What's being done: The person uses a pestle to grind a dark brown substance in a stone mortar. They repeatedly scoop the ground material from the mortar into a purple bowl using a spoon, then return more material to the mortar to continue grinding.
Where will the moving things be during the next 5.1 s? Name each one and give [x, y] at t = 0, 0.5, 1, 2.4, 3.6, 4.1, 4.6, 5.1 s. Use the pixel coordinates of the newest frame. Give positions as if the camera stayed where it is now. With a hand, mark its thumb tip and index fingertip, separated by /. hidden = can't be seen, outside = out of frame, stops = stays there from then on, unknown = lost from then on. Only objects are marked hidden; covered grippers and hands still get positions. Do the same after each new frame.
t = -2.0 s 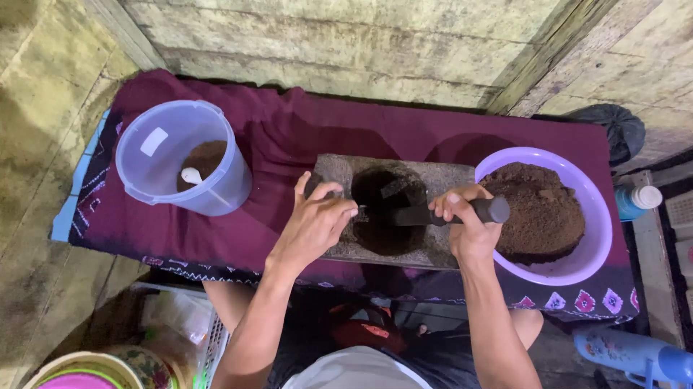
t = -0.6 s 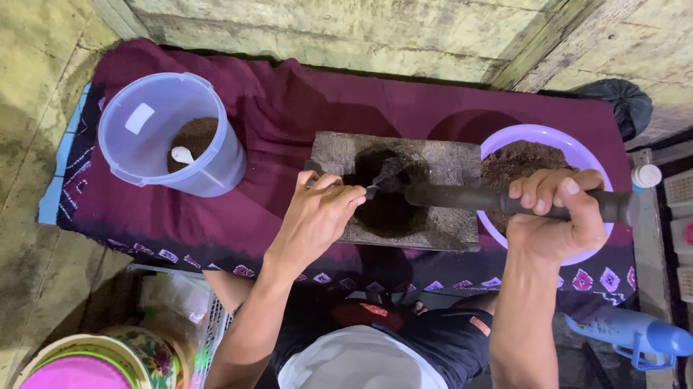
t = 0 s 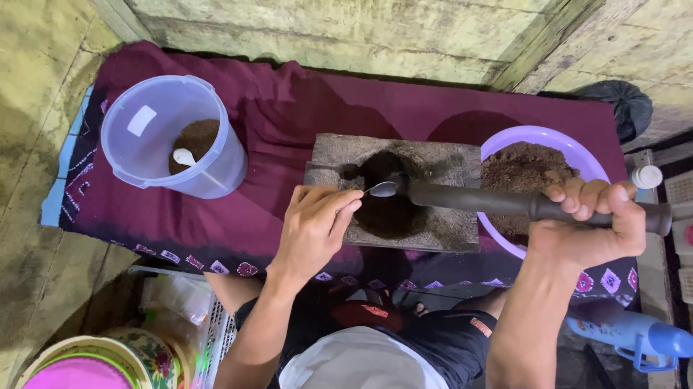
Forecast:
dark pestle: [525, 205] [526, 204] [510, 201] [534, 217] [421, 182] [366, 172] [368, 184] [358, 178]
metal spoon: [367, 191] [374, 197] [375, 216] [395, 192] [388, 158] stops
left hand: [354, 203]/[359, 196] [368, 228]/[366, 217] [365, 253]/[367, 247] [389, 191]/[392, 187] [373, 151]/[379, 132] [370, 160]/[355, 134] [376, 173]/[372, 170] [364, 152]/[358, 161]
right hand: [611, 195]/[603, 217] [626, 198]/[614, 211] [600, 187]/[596, 205] [637, 210]/[623, 229] [431, 184]/[437, 155] [434, 183]/[421, 159] [459, 184]/[445, 174] [487, 189]/[473, 177]

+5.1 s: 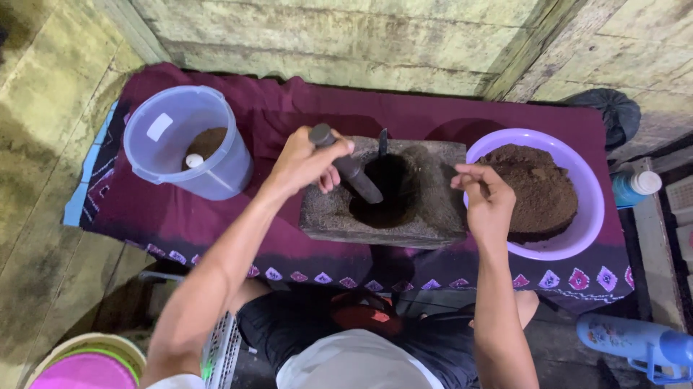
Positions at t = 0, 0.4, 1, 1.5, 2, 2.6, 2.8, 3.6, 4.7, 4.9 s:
dark pestle: [348, 166] [334, 168] [227, 188] [252, 176] [268, 178] [292, 186] [289, 189] [294, 174] stops
metal spoon: [382, 151] [382, 151] [382, 151] [382, 151] [382, 151] [382, 151] [382, 151] [382, 151] [399, 183] [401, 180]
left hand: [352, 142]/[348, 153] [325, 155]/[330, 156] [169, 217]/[182, 207] [246, 186]/[247, 181] [280, 227]/[268, 196] [288, 228]/[284, 204] [285, 229]/[279, 207] [320, 177]/[304, 145] [337, 160]/[344, 142] [339, 162]/[345, 145]
right hand: [470, 180]/[456, 168] [466, 183]/[455, 174] [452, 187]/[441, 179] [463, 183]/[455, 181] [460, 185]/[450, 184] [456, 186]/[445, 185] [455, 185]/[444, 185] [456, 185]/[459, 162] [406, 187]/[404, 186] [407, 183]/[404, 180]

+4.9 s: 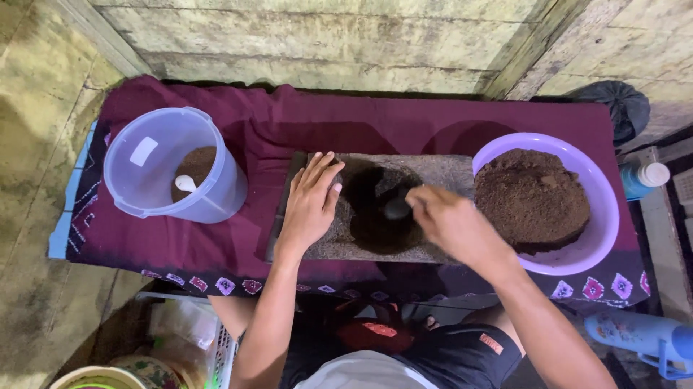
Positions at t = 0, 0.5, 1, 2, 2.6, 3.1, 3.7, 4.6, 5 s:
metal spoon: [406, 204] [404, 198] [401, 219] [587, 190] [565, 204] [567, 198] [618, 186] [538, 215] [560, 222]
left hand: [338, 185]/[344, 165] [342, 184]/[345, 166] [333, 186]/[343, 167] [473, 273]/[484, 253] [512, 279]/[507, 245] [493, 266]/[503, 255] [492, 264]/[505, 254] [499, 263]/[502, 257] [505, 262]/[506, 253]
right hand: [413, 206]/[409, 203] [407, 201]/[410, 201] [412, 218]/[405, 215] [612, 211]/[603, 200] [570, 223]/[564, 215] [570, 219]/[566, 210] [623, 198]/[616, 187] [544, 231]/[538, 218] [564, 233]/[559, 219]

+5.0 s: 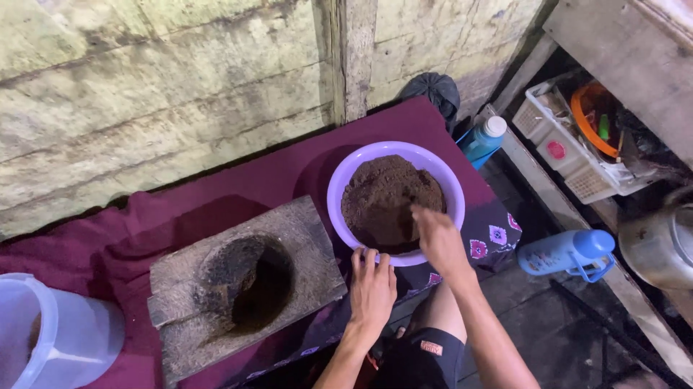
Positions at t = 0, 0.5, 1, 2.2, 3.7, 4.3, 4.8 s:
metal spoon: [414, 210] [429, 197] [440, 210] [437, 215] [452, 199] [430, 176] [431, 173]
left hand: [390, 266]/[387, 258] [397, 271]/[390, 251] [402, 272]/[399, 267] [398, 269]/[375, 256] [391, 267]/[388, 254] stops
right hand: [419, 218]/[413, 208] [441, 203]/[432, 200] [467, 220]/[457, 217] [449, 213]/[444, 211] [462, 202]/[458, 198] [433, 176]/[428, 172] [445, 179]/[437, 173]

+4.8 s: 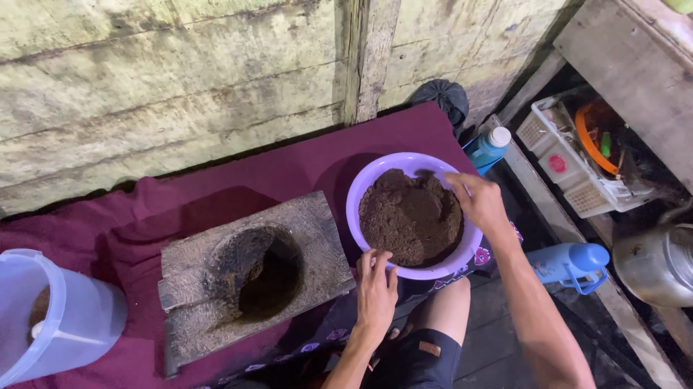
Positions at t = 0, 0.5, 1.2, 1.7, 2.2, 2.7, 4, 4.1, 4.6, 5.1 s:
metal spoon: [441, 177] [430, 190] [417, 217] [434, 223] [443, 223] [460, 220] [376, 201] [342, 210] [250, 254] [256, 273]
left hand: [395, 268]/[392, 256] [395, 269]/[393, 257] [397, 270]/[394, 257] [399, 261]/[395, 250] [402, 243]/[405, 235] [377, 196]/[394, 190] [292, 199]/[322, 176] [258, 214]/[285, 189] [195, 266]/[203, 253] [176, 289]/[192, 278]
right hand: [454, 183]/[447, 177] [441, 199]/[434, 192] [431, 227]/[424, 218] [441, 218]/[435, 222] [460, 214]/[453, 221] [491, 210]/[476, 219] [418, 177]/[403, 187] [382, 183]/[369, 195] [276, 253]/[266, 253] [268, 270]/[263, 270]

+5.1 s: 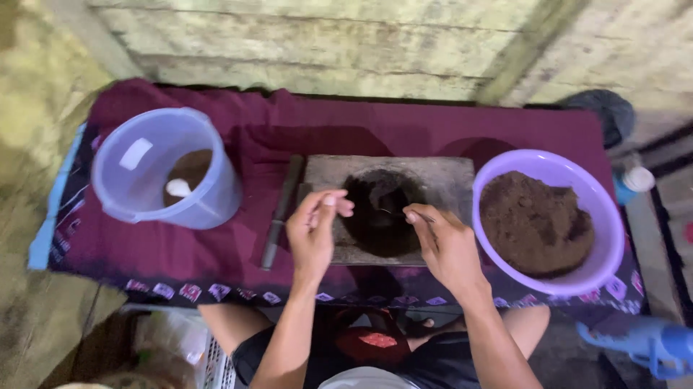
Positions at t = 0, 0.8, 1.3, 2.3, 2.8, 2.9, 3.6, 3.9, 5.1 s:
metal spoon: [398, 213] [617, 228] [581, 238] [578, 244] [571, 245] [585, 245] [561, 255] [570, 254] [633, 255]
left hand: [330, 198]/[345, 193] [522, 307]/[524, 291] [542, 240]/[540, 217] [521, 227]/[533, 218] [520, 227]/[535, 217] [519, 227]/[535, 216] [516, 226]/[533, 216] [511, 224]/[528, 212] [537, 183]/[566, 181]
right hand: [413, 214]/[405, 213] [649, 244]/[637, 237] [588, 257]/[584, 249] [583, 253]/[576, 252] [578, 260]/[570, 259] [596, 268]/[589, 266] [572, 259]/[566, 258] [603, 263]/[579, 256] [688, 268]/[654, 260]

